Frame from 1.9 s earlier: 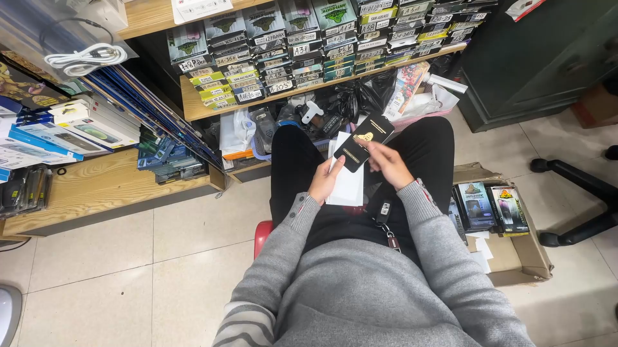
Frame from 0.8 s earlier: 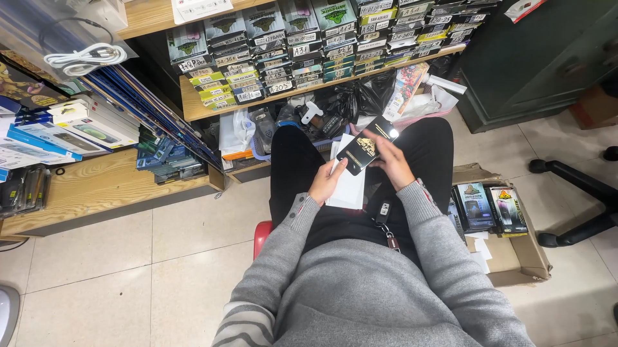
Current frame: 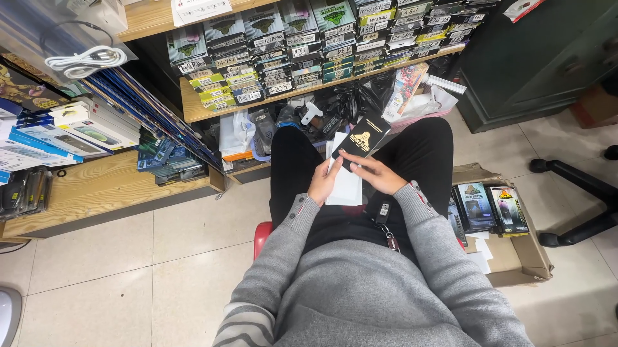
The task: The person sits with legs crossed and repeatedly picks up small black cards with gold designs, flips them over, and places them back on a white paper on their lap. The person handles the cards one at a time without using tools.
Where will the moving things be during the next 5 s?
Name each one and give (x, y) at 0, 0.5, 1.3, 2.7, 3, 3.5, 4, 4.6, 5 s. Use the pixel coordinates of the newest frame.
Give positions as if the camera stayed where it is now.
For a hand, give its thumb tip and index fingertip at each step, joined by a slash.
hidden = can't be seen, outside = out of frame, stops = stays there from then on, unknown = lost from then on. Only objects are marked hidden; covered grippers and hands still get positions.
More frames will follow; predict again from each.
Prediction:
black screen protector with gold design: (361, 142) (364, 144) (349, 134) (360, 141) (364, 144) (364, 145) (365, 145) (367, 148) (363, 144)
right hand: (352, 167)/(342, 154) (382, 135)/(388, 115) (352, 170)/(342, 166) (352, 164)/(343, 153) (373, 140)/(359, 140) (373, 140)/(376, 119) (353, 158)/(342, 152) (378, 138)/(383, 117) (350, 164)/(345, 144)

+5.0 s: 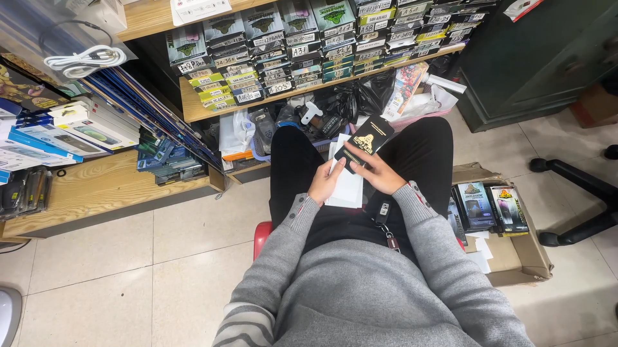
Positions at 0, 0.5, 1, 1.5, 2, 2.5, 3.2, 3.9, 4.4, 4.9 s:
left hand: (348, 158)/(349, 173) (351, 157)/(352, 173) (350, 156)/(351, 172) (340, 151)/(345, 161) (340, 152)/(346, 160) (344, 153)/(347, 165) (350, 157)/(351, 172) (351, 158)/(352, 172) (352, 162)/(353, 175) (349, 156)/(351, 168)
right hand: (350, 163)/(345, 143) (371, 143)/(361, 136) (375, 141)/(377, 120) (355, 164)/(345, 156) (357, 164)/(349, 166) (376, 141)/(362, 146) (356, 152)/(356, 129) (371, 142)/(361, 133) (374, 140)/(378, 120) (347, 164)/(338, 152)

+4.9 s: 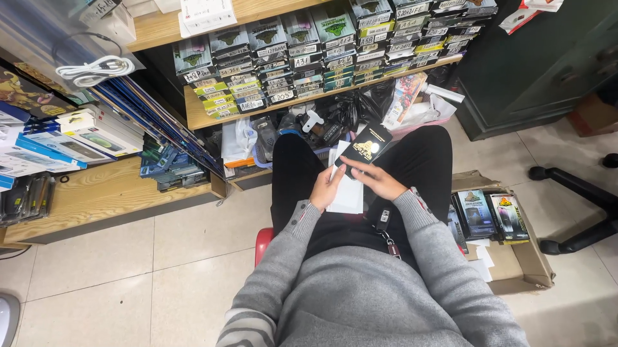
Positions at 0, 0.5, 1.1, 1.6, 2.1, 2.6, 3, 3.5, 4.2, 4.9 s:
black screen protector with gold design: (365, 150) (368, 153) (353, 142) (351, 141) (361, 148) (362, 149) (366, 152) (368, 153) (364, 148) (367, 148)
left hand: (349, 163)/(352, 174) (353, 165)/(354, 179) (339, 159)/(345, 169) (337, 159)/(343, 167) (346, 161)/(349, 175) (348, 161)/(349, 176) stops
right hand: (348, 170)/(339, 159) (381, 143)/(388, 123) (349, 177)/(342, 164) (354, 171)/(344, 170) (386, 141)/(377, 132) (348, 170)/(344, 147) (366, 153)/(356, 146) (371, 148)/(375, 127) (354, 157)/(345, 148) (349, 172)/(340, 160)

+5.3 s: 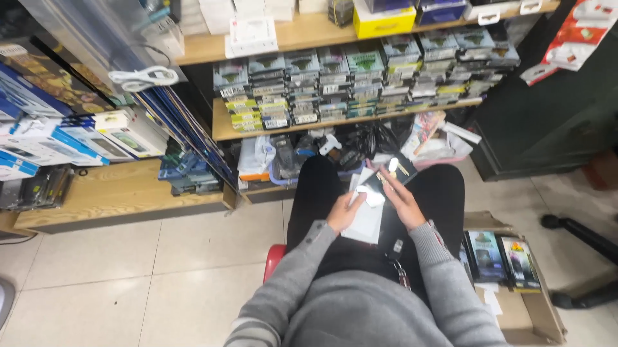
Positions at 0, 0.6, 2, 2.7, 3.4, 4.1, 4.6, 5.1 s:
black screen protector with gold design: (386, 177) (381, 172) (371, 165) (378, 183) (406, 167) (386, 173) (382, 180) (371, 182)
left hand: (365, 191)/(369, 198) (359, 188)/(367, 192) (358, 182)/(361, 191) (355, 182)/(357, 185) (374, 198)/(371, 197) (373, 196)/(371, 203) (378, 201)/(376, 205) (370, 192)/(369, 195)
right hand: (383, 180)/(380, 167) (366, 189)/(355, 185) (392, 177)/(405, 157) (382, 181)/(379, 183) (404, 174)/(405, 171) (389, 181)/(388, 174) (387, 185)/(400, 159) (371, 198)/(377, 175)

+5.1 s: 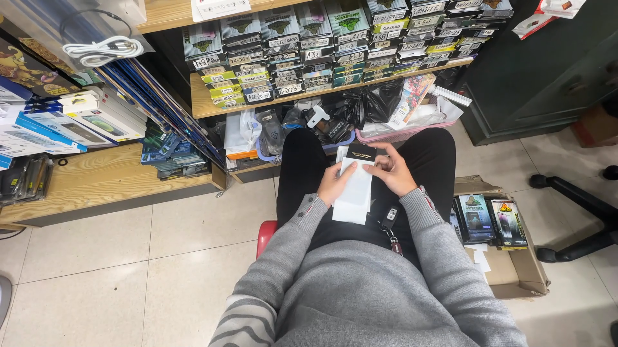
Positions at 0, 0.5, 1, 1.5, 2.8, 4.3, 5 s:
black screen protector with gold design: (362, 152) (375, 141) hidden hidden hidden hidden hidden
stack of white paper sleeves: (351, 200) (355, 192) (353, 186) (353, 181) (349, 175) (356, 177) (356, 175)
single white paper sleeve: (355, 181) (361, 174) (361, 172) (427, 155) (467, 271) hidden hidden
right hand: (363, 169)/(367, 145) (376, 156)/(381, 136) (363, 166)/(368, 145) (436, 153)/(445, 146) (479, 258)/(488, 260) (380, 145)/(380, 151) (382, 143)/(382, 147)

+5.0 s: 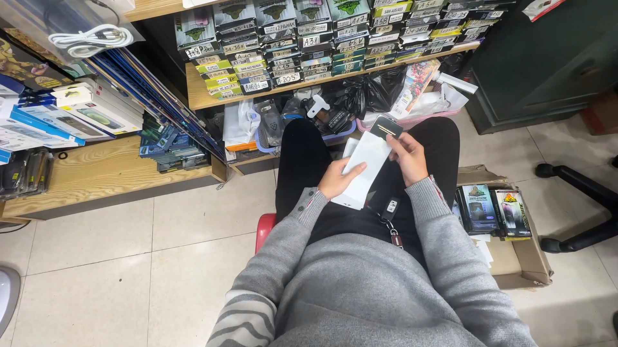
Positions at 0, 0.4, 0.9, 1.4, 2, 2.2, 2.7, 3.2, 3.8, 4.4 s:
black screen protector with gold design: (385, 129) (421, 124) (377, 140) (366, 133) (365, 130) (372, 137) (370, 135) (374, 138) stops
left hand: (368, 164)/(366, 168) (364, 163)/(362, 167) (365, 158)/(366, 171) (355, 151)/(357, 165) (351, 151)/(354, 161) (360, 155)/(361, 167) stops
right hand: (386, 137)/(387, 141) (442, 120)/(437, 119) (394, 132)/(402, 119) (367, 150)/(360, 128) (368, 146)/(369, 169) (394, 131)/(379, 133) (371, 146)/(370, 125) (378, 140)/(371, 153) (381, 138)/(384, 114) (375, 140)/(359, 139)

